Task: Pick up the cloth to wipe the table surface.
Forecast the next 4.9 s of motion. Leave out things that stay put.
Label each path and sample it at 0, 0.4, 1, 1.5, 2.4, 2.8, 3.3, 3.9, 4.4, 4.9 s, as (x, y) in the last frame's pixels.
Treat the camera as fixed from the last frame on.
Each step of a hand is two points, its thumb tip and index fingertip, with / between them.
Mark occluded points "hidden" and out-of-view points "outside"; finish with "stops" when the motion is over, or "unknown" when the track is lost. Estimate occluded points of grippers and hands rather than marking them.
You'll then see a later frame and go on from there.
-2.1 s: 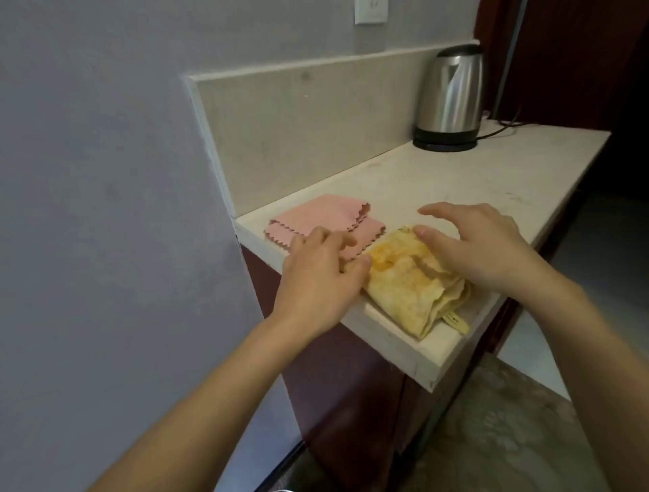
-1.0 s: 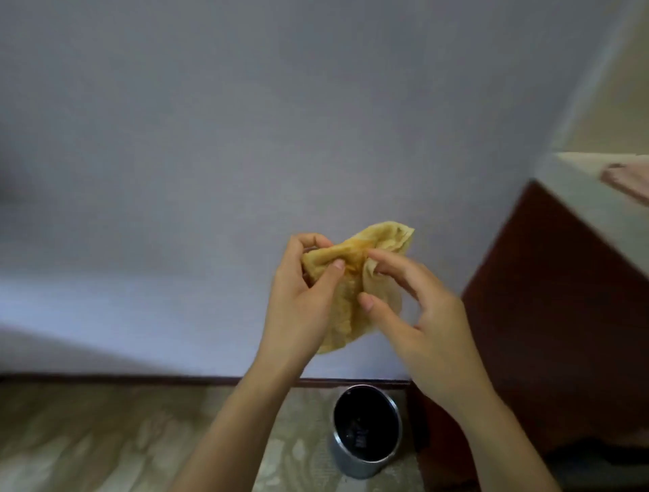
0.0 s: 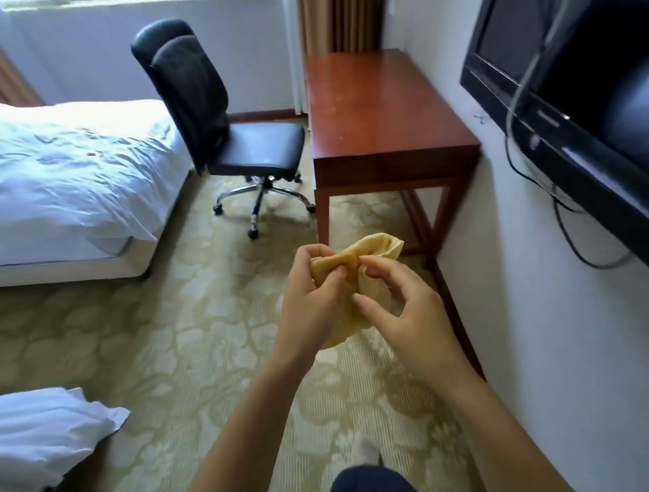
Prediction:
yellow cloth: (355, 281) (319, 162) (319, 121) (332, 112) (347, 120) (370, 132) (331, 150) (364, 131) (329, 146) (344, 130)
left hand: (340, 257)/(340, 249) (308, 146)/(307, 139) (313, 110)/(314, 105) (325, 96)/(324, 91) (346, 106)/(345, 103) (321, 133)/(316, 128) (316, 153)/(312, 147) (317, 157)/(308, 143) stops
right hand: (351, 287)/(354, 247) (316, 160)/(316, 140) (318, 116)/(326, 105) (332, 100)/(340, 96) (340, 116)/(346, 112) (365, 130)/(368, 131) (328, 154)/(326, 148) (363, 128)/(362, 129) (330, 152)/(323, 144) (349, 130)/(342, 126)

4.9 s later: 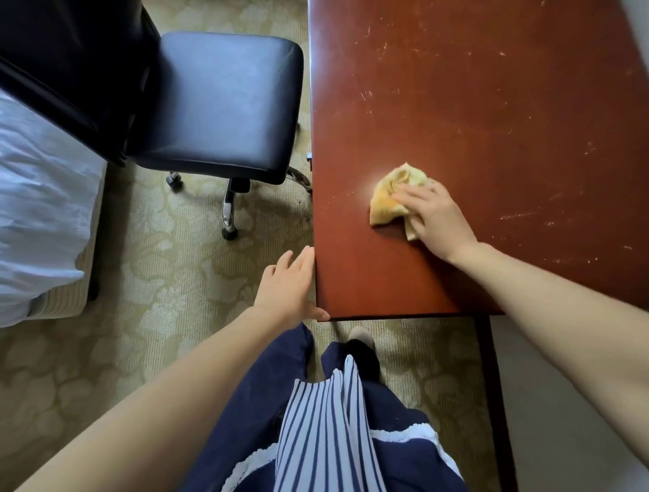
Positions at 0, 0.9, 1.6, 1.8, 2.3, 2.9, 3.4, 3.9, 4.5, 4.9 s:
yellow cloth: (400, 198) (393, 284) (478, 230) (465, 270) (572, 285) (529, 237) outside (612, 234) outside outside
left hand: (331, 314)/(311, 238) (328, 314)/(312, 243) (376, 303)/(376, 223) (417, 304)/(424, 225) (434, 292)/(458, 222) (459, 278)/(472, 194) (468, 286)/(481, 199) stops
right hand: (413, 213)/(396, 194) (406, 313)/(386, 299) (464, 244)/(461, 220) (454, 300)/(447, 271) (570, 306)/(569, 276) (514, 256)/(511, 232) outside/(648, 268) (586, 243)/(592, 224) outside outside

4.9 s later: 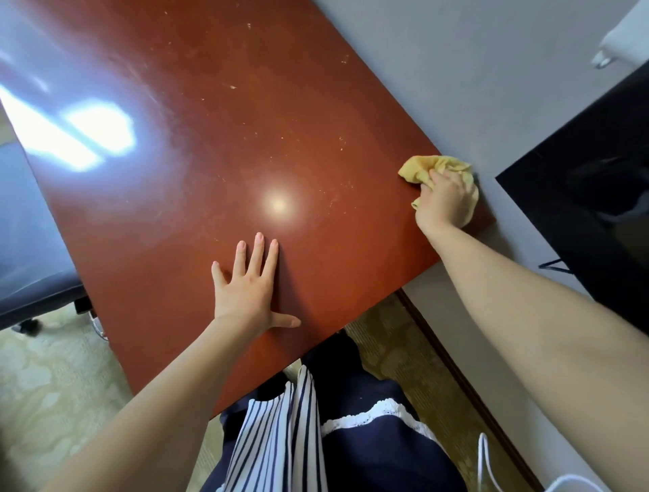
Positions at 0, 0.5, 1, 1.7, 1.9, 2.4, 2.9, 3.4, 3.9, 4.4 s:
yellow cloth: (438, 179) (336, 263) (450, 208) (296, 239) (301, 286) (339, 220) (249, 256) (337, 280) (337, 202) (234, 331)
left hand: (302, 321)/(272, 237) (300, 321)/(269, 237) (301, 319)/(270, 235) (264, 331)/(220, 252) (236, 354)/(182, 277) (226, 360)/(152, 295) (225, 361)/(152, 296) (225, 361)/(153, 296) (226, 358)/(152, 294) (210, 364)/(146, 298)
right hand: (425, 179)/(428, 169) (339, 292)/(321, 271) (453, 223)/(454, 200) (291, 262)/(281, 239) (315, 313)/(290, 295) (353, 226)/(332, 212) (253, 270)/(235, 254) (370, 292)/(339, 280) (334, 202)/(330, 194) (244, 353)/(219, 352)

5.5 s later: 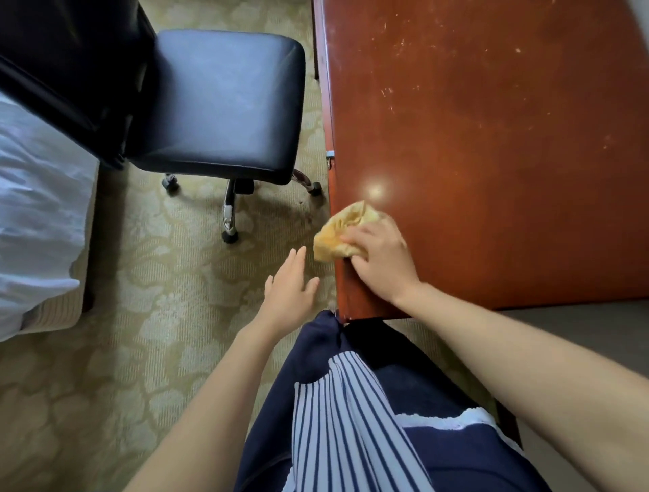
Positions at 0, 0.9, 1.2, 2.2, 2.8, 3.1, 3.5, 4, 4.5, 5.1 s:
yellow cloth: (345, 230) (569, 273) (476, 239) (359, 105) (426, 104) (378, 133) (436, 182) (493, 155) (415, 169) (546, 179)
left hand: (315, 273)/(301, 242) (383, 288)/(379, 241) (336, 254)/(349, 216) (321, 117)/(333, 88) (370, 91)/(391, 72) (383, 98)/(417, 84) (400, 139)/(448, 93) (396, 145)/(454, 94) stops
right hand: (357, 253)/(344, 238) (572, 288)/(566, 273) (471, 250)/(467, 244) (355, 124)/(348, 107) (417, 117)/(423, 101) (361, 153)/(366, 130) (427, 201)/(434, 177) (482, 158)/(487, 151) (404, 188)/(403, 166) (550, 188)/(555, 175)

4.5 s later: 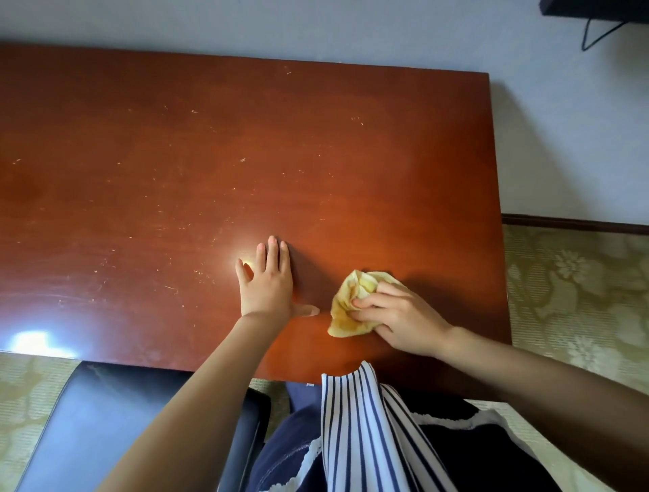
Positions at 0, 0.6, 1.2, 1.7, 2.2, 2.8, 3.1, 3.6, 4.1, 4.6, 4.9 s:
yellow cloth: (360, 300) (387, 182) (311, 193) (360, 283) (403, 187) (347, 113) (328, 156) (407, 158) (413, 83) (318, 70) (293, 69)
left hand: (319, 307)/(278, 238) (321, 307)/(281, 236) (319, 307)/(278, 238) (310, 295)/(279, 239) (332, 253)/(323, 180) (332, 255)/(323, 177) (330, 253)/(323, 178) (332, 255)/(325, 179) (332, 255)/(324, 175) stops
right hand: (378, 316)/(358, 314) (399, 184)/(383, 174) (319, 205)/(300, 202) (370, 301)/(352, 297) (419, 198)/(400, 185) (337, 119)/(331, 115) (327, 166)/(312, 158) (422, 166)/(407, 154) (425, 87)/(414, 91) (313, 81)/(304, 68) (286, 85)/(279, 73)

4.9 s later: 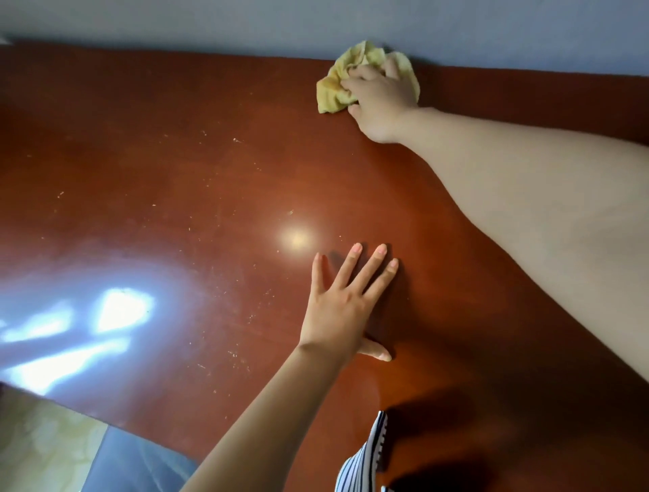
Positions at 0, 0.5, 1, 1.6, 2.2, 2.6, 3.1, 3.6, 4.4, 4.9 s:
yellow cloth: (363, 78) (361, 216) (385, 345) (454, 403) (458, 270) (393, 341) (463, 424) (469, 332) (437, 431) (478, 316)
left hand: (392, 355)/(392, 256) (388, 359)/(386, 286) (353, 414)/(321, 337) (348, 444)/(332, 350) (351, 442)/(335, 353) (350, 440)/(336, 352) (347, 444)/(334, 352) (351, 441)/(338, 351) (350, 443)/(335, 353) (351, 440)/(331, 360)
right hand: (350, 102)/(343, 82) (360, 239)/(335, 223) (391, 364)/(355, 349) (488, 434)/(448, 418) (473, 287)/(443, 264) (375, 373)/(364, 343) (466, 446)/(454, 432) (467, 348)/(455, 308) (445, 446)/(419, 437) (479, 328)/(471, 300)

